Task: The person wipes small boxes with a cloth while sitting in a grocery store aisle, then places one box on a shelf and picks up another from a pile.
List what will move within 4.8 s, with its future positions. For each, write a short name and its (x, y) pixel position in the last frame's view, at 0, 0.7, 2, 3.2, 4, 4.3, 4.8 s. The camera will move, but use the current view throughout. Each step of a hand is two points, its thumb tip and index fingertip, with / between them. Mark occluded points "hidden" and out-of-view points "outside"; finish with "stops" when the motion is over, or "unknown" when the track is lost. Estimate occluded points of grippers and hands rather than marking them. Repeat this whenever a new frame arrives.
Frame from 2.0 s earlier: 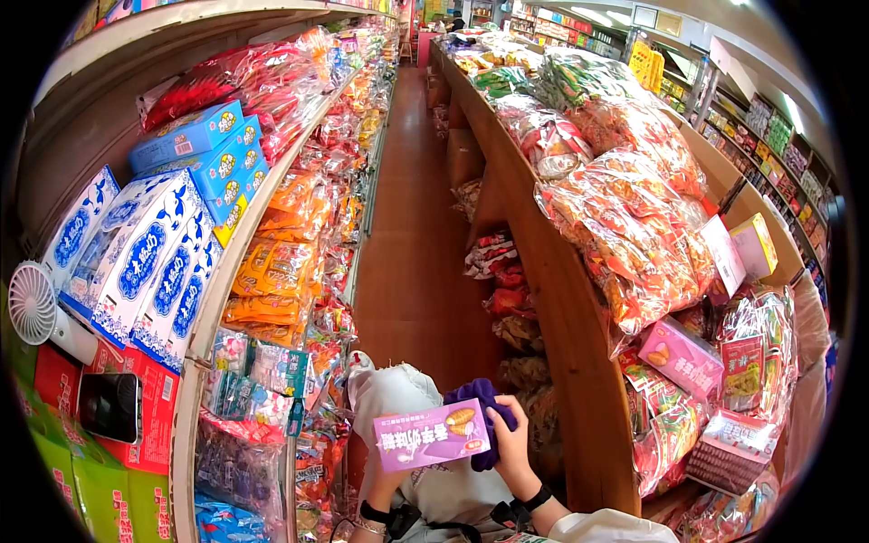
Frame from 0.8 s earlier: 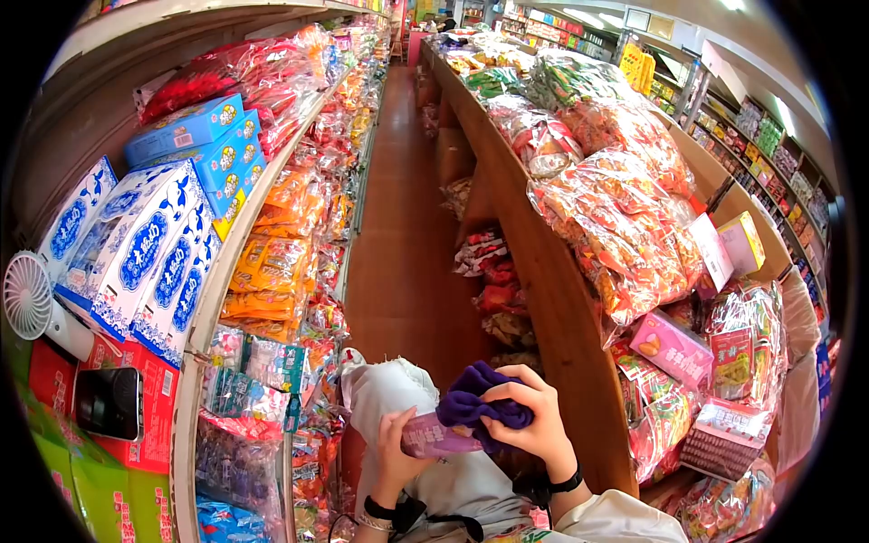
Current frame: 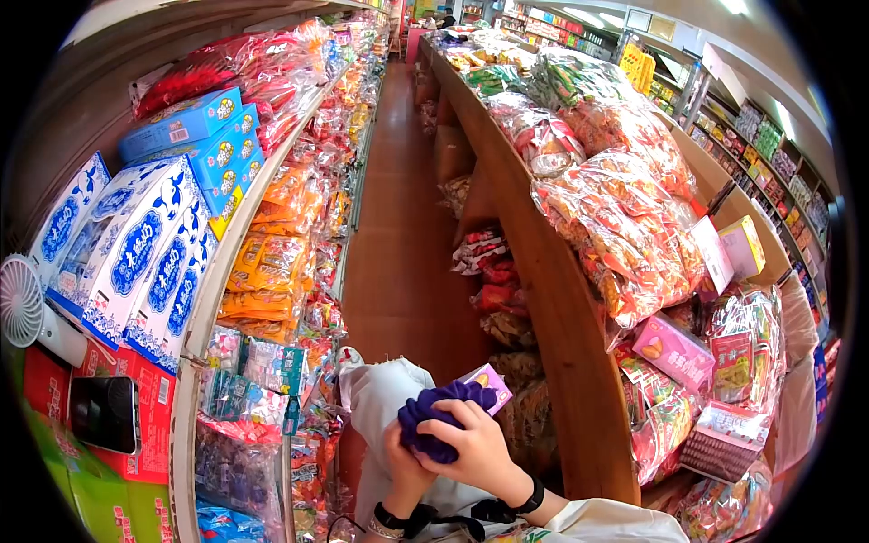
pink-purple candy box: (475, 395) (437, 425) (443, 428) (311, 393) hidden hidden hidden
dark purple cloth: (443, 415) (502, 387) (475, 399) (493, 407) (541, 392) (537, 386) (533, 383)
left hand: (449, 443)/(399, 415) (448, 465)/(456, 456) (443, 462)/(457, 456) (272, 438)/(285, 404) unknown
right hand: (424, 448)/(426, 425) (499, 388)/(507, 369) (473, 415)/(477, 397) (493, 394)/(494, 384) (539, 370)/(536, 363) stops

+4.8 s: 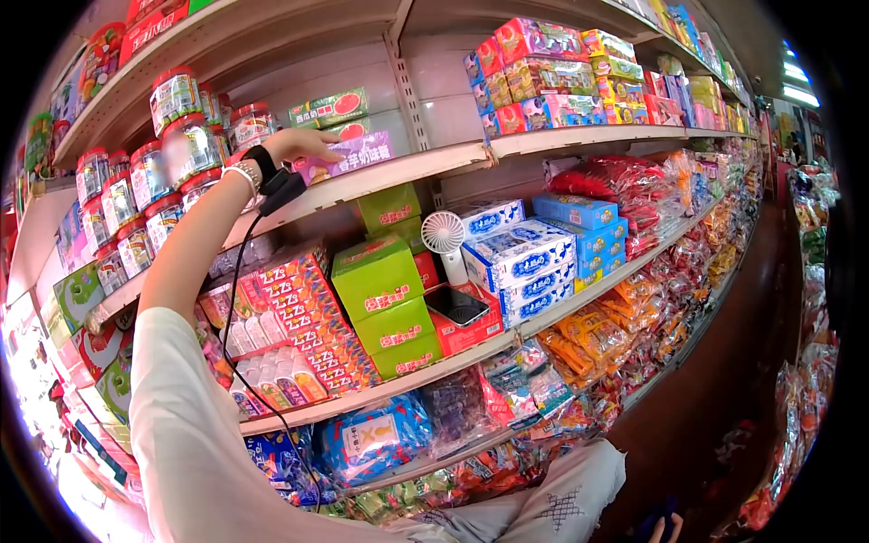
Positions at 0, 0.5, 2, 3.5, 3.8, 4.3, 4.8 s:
dark purple cloth: (654, 524) (649, 525) outside (626, 500) (619, 497) (624, 470) (612, 462)
left hand: (344, 155)/(342, 141) (350, 132)/(352, 112) unknown
right hand: (663, 516)/(668, 513) (658, 518)/(666, 514) outside (601, 505)/(622, 494) (593, 496)/(616, 481) (606, 479)/(621, 464) (598, 470)/(610, 450)

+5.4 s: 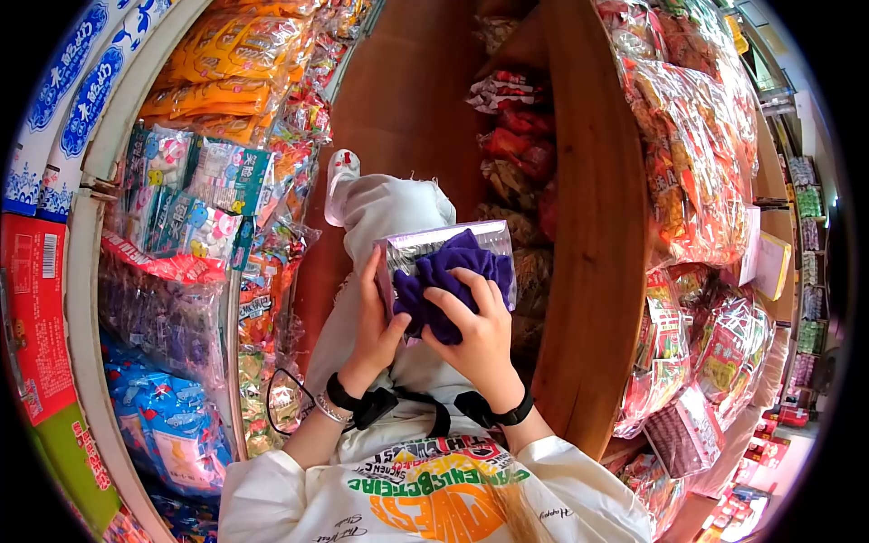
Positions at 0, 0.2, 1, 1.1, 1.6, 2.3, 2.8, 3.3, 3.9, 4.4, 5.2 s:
dark purple cloth: (451, 282) (454, 265) (495, 289) (495, 266) (441, 274) (456, 267) (454, 261) (484, 252) (490, 266) (438, 279) (444, 275)
left hand: (411, 313)/(372, 242) (423, 324)/(379, 248) (404, 308)/(381, 245) (409, 306)/(388, 246) (401, 305)/(378, 249) (397, 305)/(371, 245) (399, 304)/(372, 243) (405, 305)/(383, 247) (397, 308)/(374, 249) stops
right hand: (433, 324)/(430, 289) (434, 290)/(440, 256) (491, 312)/(500, 288) (488, 280)/(499, 256) (427, 318)/(418, 288) (433, 302)/(434, 273) (427, 289)/(431, 260) (472, 271)/(482, 245) (471, 289)/(481, 262) (421, 328)/(412, 303) (421, 321)/(416, 289)

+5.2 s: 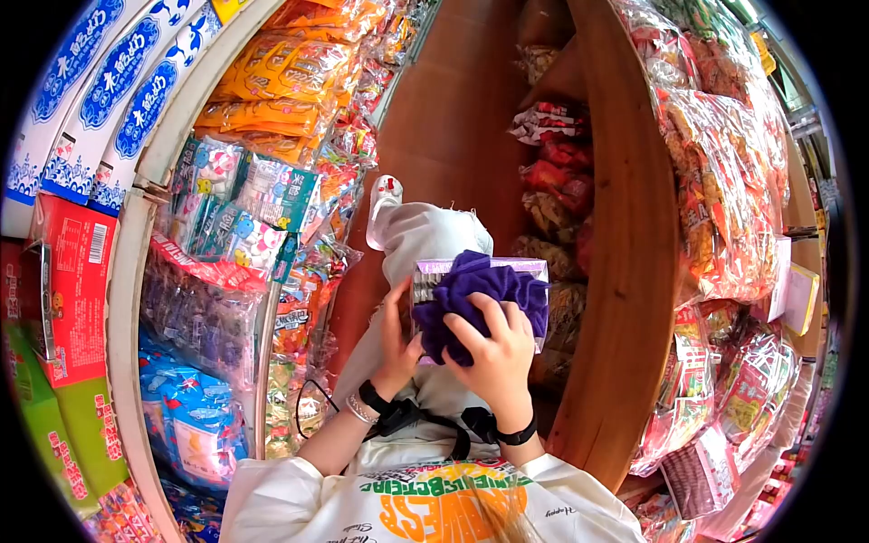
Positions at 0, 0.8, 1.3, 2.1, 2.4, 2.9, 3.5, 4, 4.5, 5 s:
pink-purple candy box: (477, 308) (474, 310) (471, 311) (476, 311) (472, 310) (462, 308) stops
dark purple cloth: (477, 304) (497, 300) (503, 300) (523, 293) stops
right hand: (450, 347)/(449, 315) (480, 332)/(484, 303) (476, 325)/(483, 299) (510, 314)/(523, 290) (508, 313)/(520, 290) (510, 309)/(520, 286) (515, 307)/(523, 285) unknown

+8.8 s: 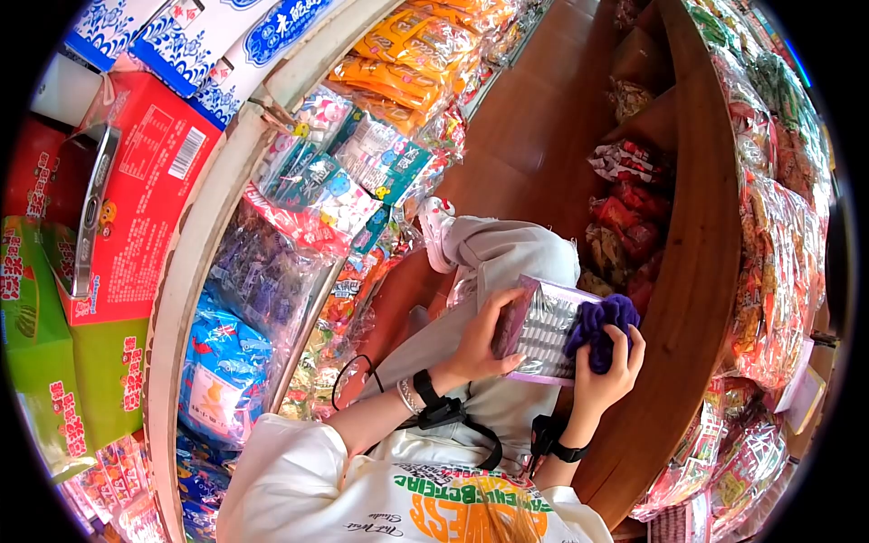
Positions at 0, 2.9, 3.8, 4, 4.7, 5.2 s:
pink-purple candy box: (550, 331) (551, 330) (546, 330) (545, 329) (542, 333) (568, 324)
dark purple cloth: (603, 329) (601, 326) (597, 322) (597, 321) (591, 325) (559, 324)
left hand: (523, 353)/(517, 288) (522, 352)/(515, 286) (515, 349)/(501, 277) stops
right hand: (591, 343)/(607, 326) (590, 342)/(606, 324) (580, 338)/(599, 319) (581, 337)/(600, 319) (581, 336)/(600, 318) (523, 355)/(535, 330)

